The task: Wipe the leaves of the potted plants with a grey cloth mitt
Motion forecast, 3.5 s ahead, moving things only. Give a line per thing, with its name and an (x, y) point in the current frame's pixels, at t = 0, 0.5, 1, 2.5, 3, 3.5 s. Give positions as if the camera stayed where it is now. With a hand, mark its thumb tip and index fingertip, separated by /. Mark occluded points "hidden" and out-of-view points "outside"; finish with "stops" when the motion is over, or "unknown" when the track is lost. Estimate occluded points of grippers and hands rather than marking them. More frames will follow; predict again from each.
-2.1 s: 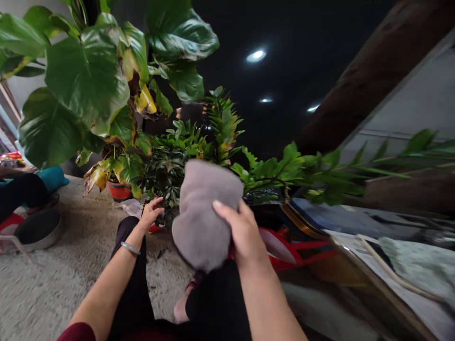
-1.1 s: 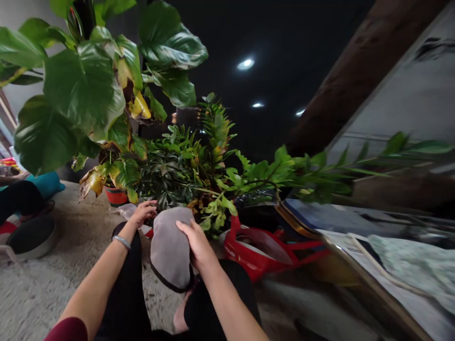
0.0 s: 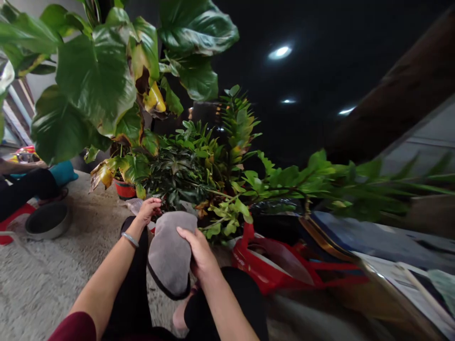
grey cloth mitt: (171, 253) (167, 254) (165, 236) (151, 217) (157, 202) (190, 187)
left hand: (162, 205)/(160, 203) (151, 201)/(150, 195) (137, 200)/(139, 198) unknown
right hand: (178, 227)/(178, 225) (167, 232)/(167, 223) (163, 221)/(162, 214) (148, 202)/(148, 200) (157, 196)/(157, 194) (184, 191)/(186, 190)

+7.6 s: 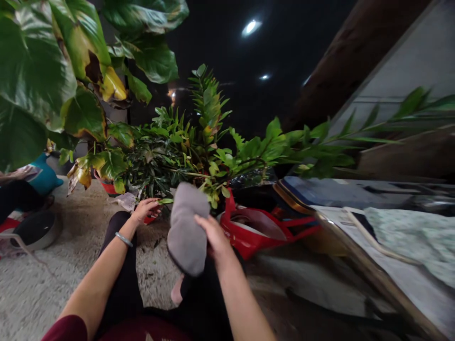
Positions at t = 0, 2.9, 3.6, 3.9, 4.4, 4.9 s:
grey cloth mitt: hidden (166, 180) (163, 194) (165, 205) (164, 222) (154, 243)
left hand: (160, 204)/(161, 202) (135, 193)/(134, 189) (126, 186)/(126, 178) (130, 190)/(130, 181) (129, 195)/(131, 189) (121, 189)/(128, 186)

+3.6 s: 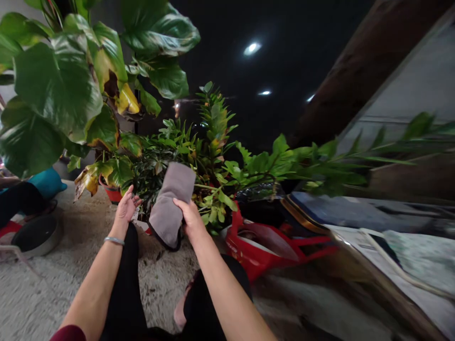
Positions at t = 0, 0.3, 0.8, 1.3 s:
grey cloth mitt: (171, 206) (174, 218) (174, 235) (163, 257)
left hand: (132, 194)/(132, 186) (137, 199)/(137, 190) (135, 204)/(136, 197) (127, 197)/(134, 195)
right hand: (172, 200)/(175, 196) (176, 208)/(180, 202) (177, 219)/(177, 212) (153, 236)/(151, 231)

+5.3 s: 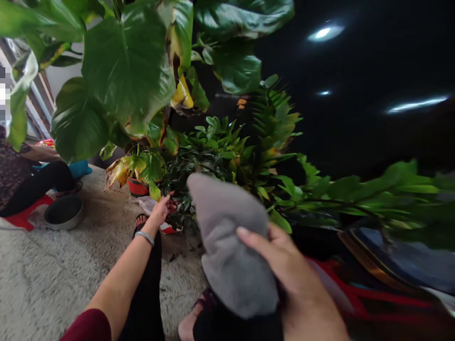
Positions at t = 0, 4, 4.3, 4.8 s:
grey cloth mitt: (232, 244) (189, 248) (239, 206) (290, 339)
left hand: (170, 195)/(173, 194) (172, 204)/(169, 206) (173, 204)/(170, 204) (187, 210)/(187, 212)
right hand: (232, 223)/(228, 215) (190, 230)/(189, 226) (243, 208)/(240, 202) (309, 327)/(293, 312)

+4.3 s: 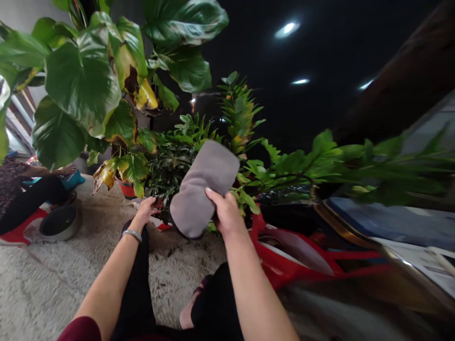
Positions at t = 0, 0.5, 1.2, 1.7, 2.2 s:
grey cloth mitt: (203, 189) (253, 295) (284, 297) (236, 290) (211, 280)
left hand: (157, 199)/(156, 200) (170, 202)/(171, 204) (178, 212)/(179, 207) stops
right hand: (203, 189)/(205, 186) (265, 281)/(257, 273) (296, 266)/(287, 263) (239, 260)/(230, 252) (213, 249)/(205, 243)

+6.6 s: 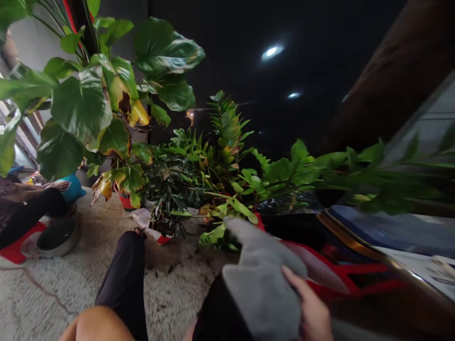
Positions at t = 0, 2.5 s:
grey cloth mitt: (263, 279) (169, 248)
right hand: (269, 263)/(264, 261) (175, 220)/(176, 218)

